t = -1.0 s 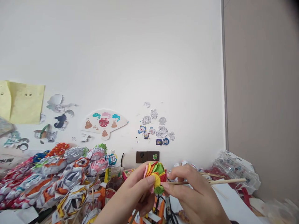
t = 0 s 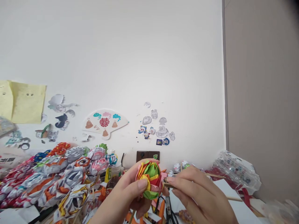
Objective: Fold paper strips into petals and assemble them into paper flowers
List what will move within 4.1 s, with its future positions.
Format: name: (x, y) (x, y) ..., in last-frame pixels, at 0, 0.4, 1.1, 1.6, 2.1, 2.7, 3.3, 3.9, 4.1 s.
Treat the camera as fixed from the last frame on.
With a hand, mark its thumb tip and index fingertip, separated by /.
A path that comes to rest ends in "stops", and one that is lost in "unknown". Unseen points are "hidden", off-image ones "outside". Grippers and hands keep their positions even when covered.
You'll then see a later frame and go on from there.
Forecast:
multicolored paper flower on a stick: (150, 179) (151, 184) (151, 179) (152, 180) (154, 191) (155, 182) (158, 183) (163, 189) (163, 190)
wooden skewer: (205, 192) (195, 192) (208, 188) (208, 188) (196, 196) (211, 181) (223, 199) (224, 193) (226, 192)
left hand: (151, 177)/(159, 170) (150, 176)/(164, 173) (147, 166)/(162, 159) (148, 166)/(163, 161) (151, 177)/(168, 172) (151, 175)/(166, 168) (167, 199)/(160, 162) (169, 217)/(168, 168) (168, 216)/(170, 170)
right hand: (179, 190)/(165, 183) (174, 194)/(161, 188) (172, 203)/(158, 190) (175, 197)/(161, 194) (177, 194)/(163, 190) (172, 195)/(163, 195) (183, 180)/(171, 172) (180, 181)/(169, 183) (181, 182)/(172, 182)

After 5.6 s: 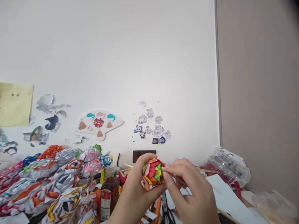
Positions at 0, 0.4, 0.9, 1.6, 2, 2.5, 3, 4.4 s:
multicolored paper flower on a stick: (153, 172) (156, 172) (155, 172) (152, 171) (153, 170) (154, 170) (158, 170) (156, 175)
wooden skewer: (199, 192) (206, 200) (206, 199) (207, 206) (206, 209) (189, 198) hidden (194, 204)
left hand: (164, 179)/(157, 159) (165, 180)/(156, 155) (162, 179)/(152, 148) (159, 177)/(151, 150) (159, 175)/(152, 150) (159, 177)/(153, 151) (157, 176)/(157, 152) (166, 188)/(159, 157)
right hand: (169, 174)/(164, 176) (171, 170)/(168, 178) (171, 168)/(171, 179) (169, 175)/(159, 169) (170, 172)/(158, 165) (169, 176)/(160, 170) (169, 170)/(162, 170) (169, 182)/(161, 179)

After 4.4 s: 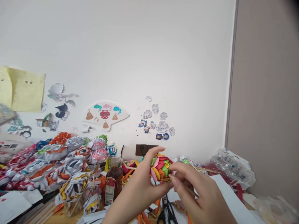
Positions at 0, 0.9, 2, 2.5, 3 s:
multicolored paper flower on a stick: (161, 169) (164, 176) (160, 175) (160, 172) (164, 185)
wooden skewer: (201, 199) (231, 206) (234, 191) (237, 191) (231, 194)
left hand: (170, 182)/(165, 152) (172, 197)/(170, 161) (172, 202)/(170, 169) (171, 196)/(167, 163) (175, 218)/(172, 174)
right hand: (175, 176)/(167, 172) (180, 176)/(172, 183) (180, 180)/(170, 181) (188, 182)/(172, 179) (184, 179)/(171, 173)

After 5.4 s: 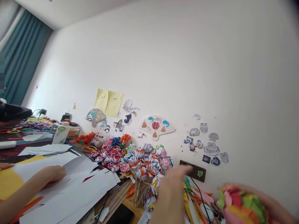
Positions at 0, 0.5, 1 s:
multicolored paper flower on a stick: hidden (205, 112) (179, 115)
left hand: (207, 208)/(189, 165) (124, 163)/(122, 161) (146, 191)/(145, 180)

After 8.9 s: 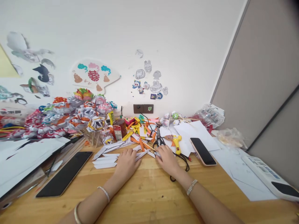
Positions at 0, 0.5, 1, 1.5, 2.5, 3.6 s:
folded white paper strip: (143, 154) (147, 153) (148, 160) (141, 161) (143, 165) (144, 162)
left hand: (139, 158)/(137, 156) (142, 160)/(142, 163) (145, 163)/(148, 164) (143, 156)/(142, 167) unknown
right hand: (158, 156)/(154, 152) (153, 161)/(150, 151) (151, 156)/(153, 159) (147, 167)/(151, 172) (146, 167)/(152, 174) (174, 145)/(178, 140)

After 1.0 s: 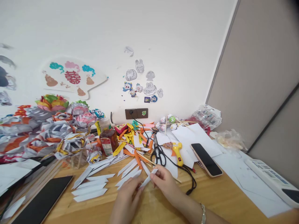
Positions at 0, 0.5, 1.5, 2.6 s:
folded white paper strip: (148, 180) (139, 184) (141, 187) (142, 186)
left hand: (144, 185)/(147, 185) (140, 177)/(140, 191) unknown
right hand: (151, 174)/(154, 178) (146, 191)/(152, 196) (146, 190)/(154, 198) (174, 154)/(179, 147)

